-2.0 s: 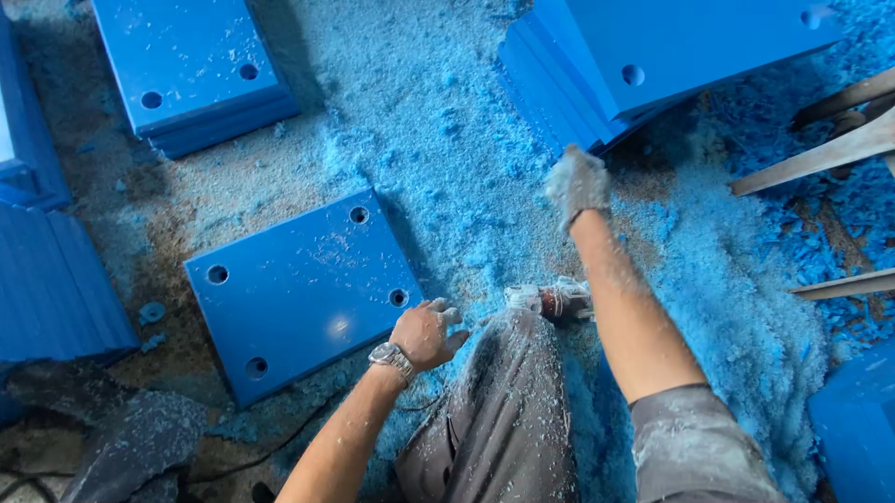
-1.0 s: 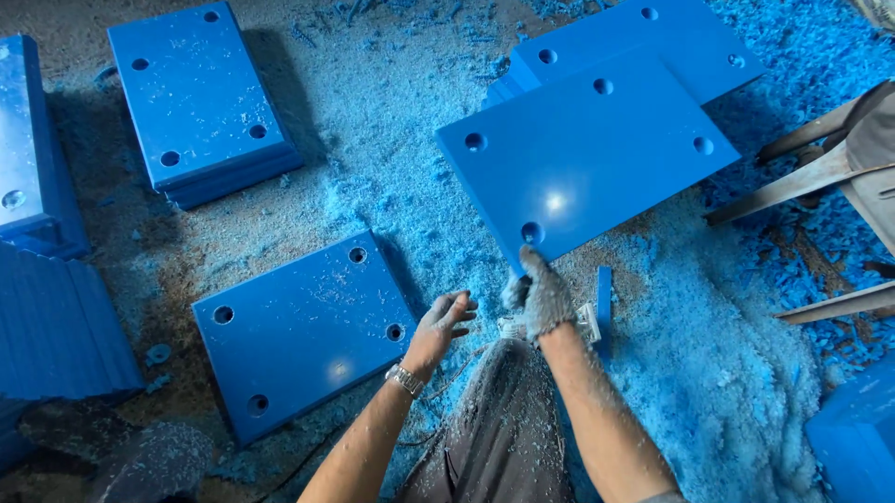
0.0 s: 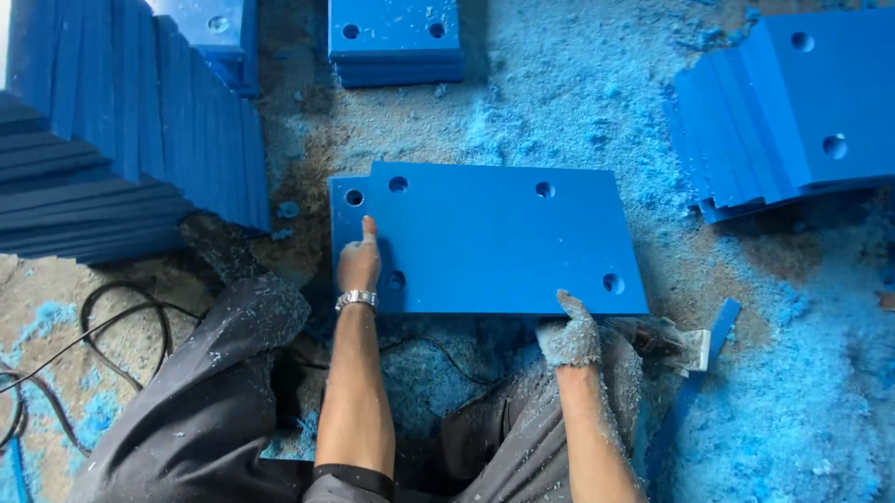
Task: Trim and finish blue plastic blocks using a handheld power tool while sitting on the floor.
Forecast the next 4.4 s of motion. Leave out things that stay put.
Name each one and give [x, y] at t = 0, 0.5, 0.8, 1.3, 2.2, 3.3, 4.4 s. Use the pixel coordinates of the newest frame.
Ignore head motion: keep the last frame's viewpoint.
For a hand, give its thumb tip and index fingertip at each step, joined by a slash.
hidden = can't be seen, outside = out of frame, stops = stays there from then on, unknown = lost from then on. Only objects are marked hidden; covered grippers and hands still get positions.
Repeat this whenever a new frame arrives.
blue plastic plate with four holes: [503, 239] [430, 237] [426, 230] [422, 229] [423, 232] [429, 224] [429, 224]
corded handheld trim router: [663, 342] [663, 342] [663, 342] [648, 330] [636, 311] [607, 301] [585, 312]
left hand: [367, 217]/[375, 256] [343, 235]/[295, 242] [455, 237]/[440, 229] [514, 310]/[520, 280] [526, 309]/[527, 281] [595, 333]/[629, 272] [592, 342]/[640, 292]
right hand: [562, 293]/[566, 283] [482, 303]/[483, 296] [552, 295]/[560, 285] [635, 326]/[633, 312] [597, 319]/[626, 289] [594, 316]/[588, 296] [597, 304]/[594, 286]

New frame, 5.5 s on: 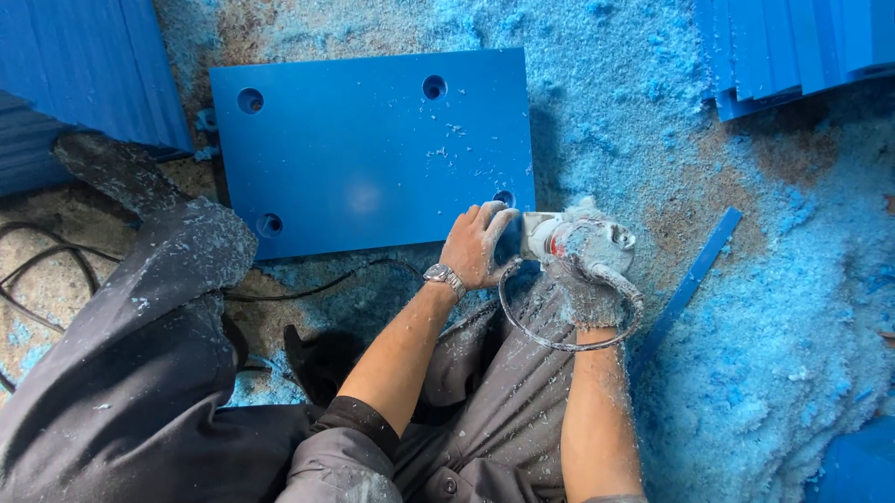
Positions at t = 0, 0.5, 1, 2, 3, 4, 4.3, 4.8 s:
corded handheld trim router: [576, 242] [579, 240] [577, 240] [582, 240] [586, 237] [587, 231] [588, 228] [592, 223]
left hand: [513, 261]/[515, 214] [531, 273]/[523, 215] [527, 264]/[524, 214] [528, 267]/[519, 221] [529, 265]/[501, 211] [532, 259]/[506, 221] [532, 256]/[507, 221] [533, 251]/[507, 224]
right hand: [619, 249]/[608, 228] [655, 277]/[648, 255] [663, 323]/[661, 295] [560, 261]/[577, 236] [547, 254]/[562, 233] [545, 244]/[557, 229] [545, 243]/[556, 228] [554, 242]/[558, 225]

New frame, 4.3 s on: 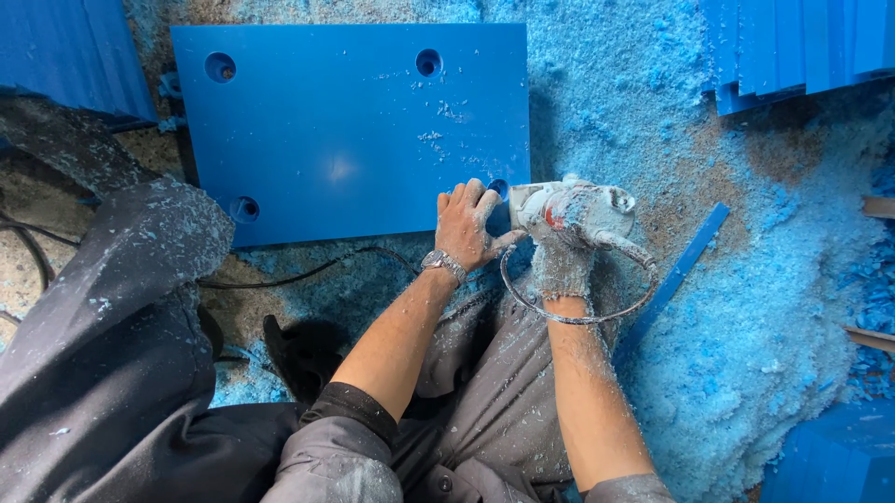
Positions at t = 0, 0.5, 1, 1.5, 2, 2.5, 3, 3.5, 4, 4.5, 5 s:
corded handheld trim router: [575, 212] [577, 207] [580, 201] [580, 193] [580, 185] [580, 179] [581, 167] [581, 160] [584, 151] [585, 142] [586, 128]
right hand: [531, 226]/[542, 211] [539, 225]/[543, 208] [540, 218]/[549, 201] [535, 206]/[547, 188] [535, 197]/[550, 178] [535, 195]/[547, 179] [535, 182]/[554, 164] [534, 173]/[558, 151] [532, 167]/[558, 145] [536, 160]/[565, 134] [536, 144]/[576, 111]

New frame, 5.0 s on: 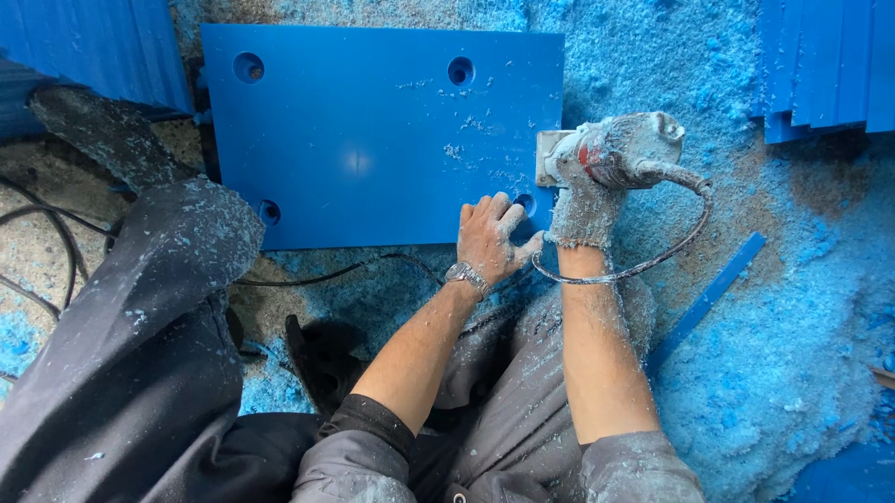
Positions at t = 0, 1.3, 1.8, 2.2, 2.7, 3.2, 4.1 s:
blue plastic plate with four holes: [385, 136] [379, 155] [411, 152] [388, 142] [392, 148] [396, 140] [392, 137]
corded handheld trim router: [611, 152] [607, 181] [629, 187] [614, 184] [603, 196] [608, 182] [611, 163]
left hand: [539, 241]/[520, 217] [505, 271]/[526, 229] [539, 242]/[538, 230] [516, 114]/[500, 34] [516, 132]/[508, 36] [519, 141]/[509, 31] [518, 140]/[510, 34]
right hand: [560, 165]/[602, 135] [560, 204]/[589, 177] [577, 201]/[599, 178] [567, 199]/[590, 177] [562, 201]/[577, 184] [567, 196]/[590, 171] [564, 180]/[590, 155]

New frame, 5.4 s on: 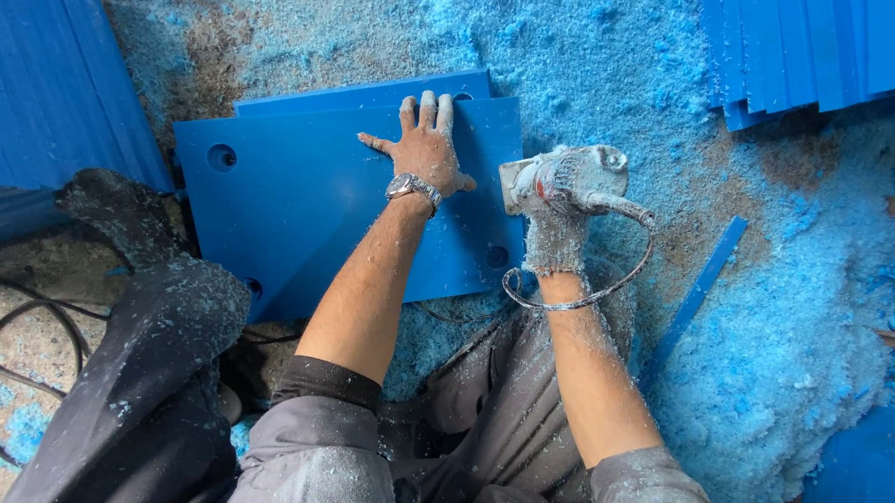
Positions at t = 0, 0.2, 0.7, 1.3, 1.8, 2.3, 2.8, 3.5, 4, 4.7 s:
corded handheld trim router: [566, 182] [566, 179] [568, 169] [568, 160] [569, 153] [569, 145] [568, 136] [566, 127] [568, 117] [571, 101]
right hand: [526, 200]/[544, 171] [526, 198]/[551, 168] [525, 190]/[554, 159] [525, 177]/[554, 152] [524, 172]/[553, 143] [524, 165]/[557, 134] [521, 159]/[555, 126] [528, 147]/[561, 119] [521, 137]/[555, 108] [524, 125]/[560, 95]

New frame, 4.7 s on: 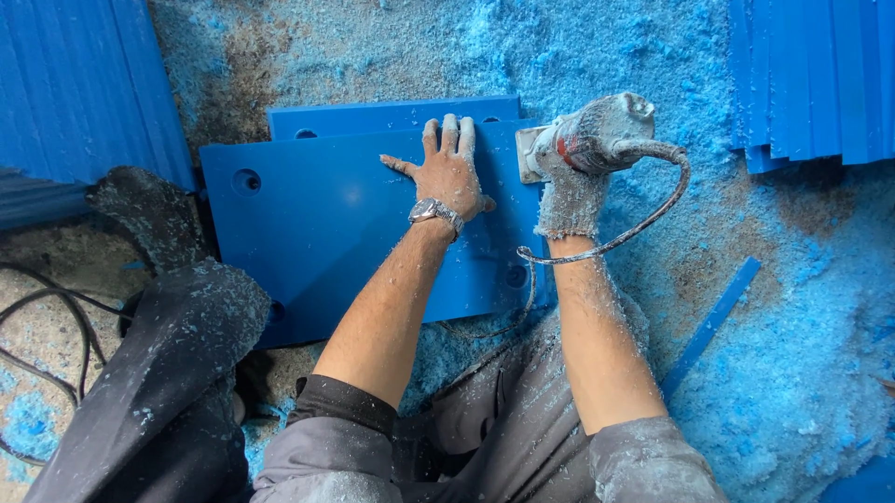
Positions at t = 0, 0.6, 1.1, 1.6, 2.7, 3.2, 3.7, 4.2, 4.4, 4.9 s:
corded handheld trim router: [587, 140] [589, 130] [592, 120] [595, 109] [592, 89] [594, 89] [582, 180] [580, 102] [581, 92] [618, 133]
left hand: [492, 210]/[467, 121] [493, 213]/[466, 120] [496, 212]/[468, 119] [496, 211]/[468, 119] [498, 210]/[467, 119] [497, 210]/[465, 118] [471, 156]/[450, 123] [472, 153]/[453, 122] [473, 153]/[453, 122] [480, 177]/[457, 142]
right hand: [541, 159]/[576, 133] [544, 155]/[581, 125] [544, 144]/[583, 114] [546, 130]/[589, 103] [546, 112]/[589, 82] [548, 114]/[589, 81] [540, 199]/[574, 169] [537, 126]/[578, 96] [535, 115]/[577, 86] [577, 146]/[611, 125]

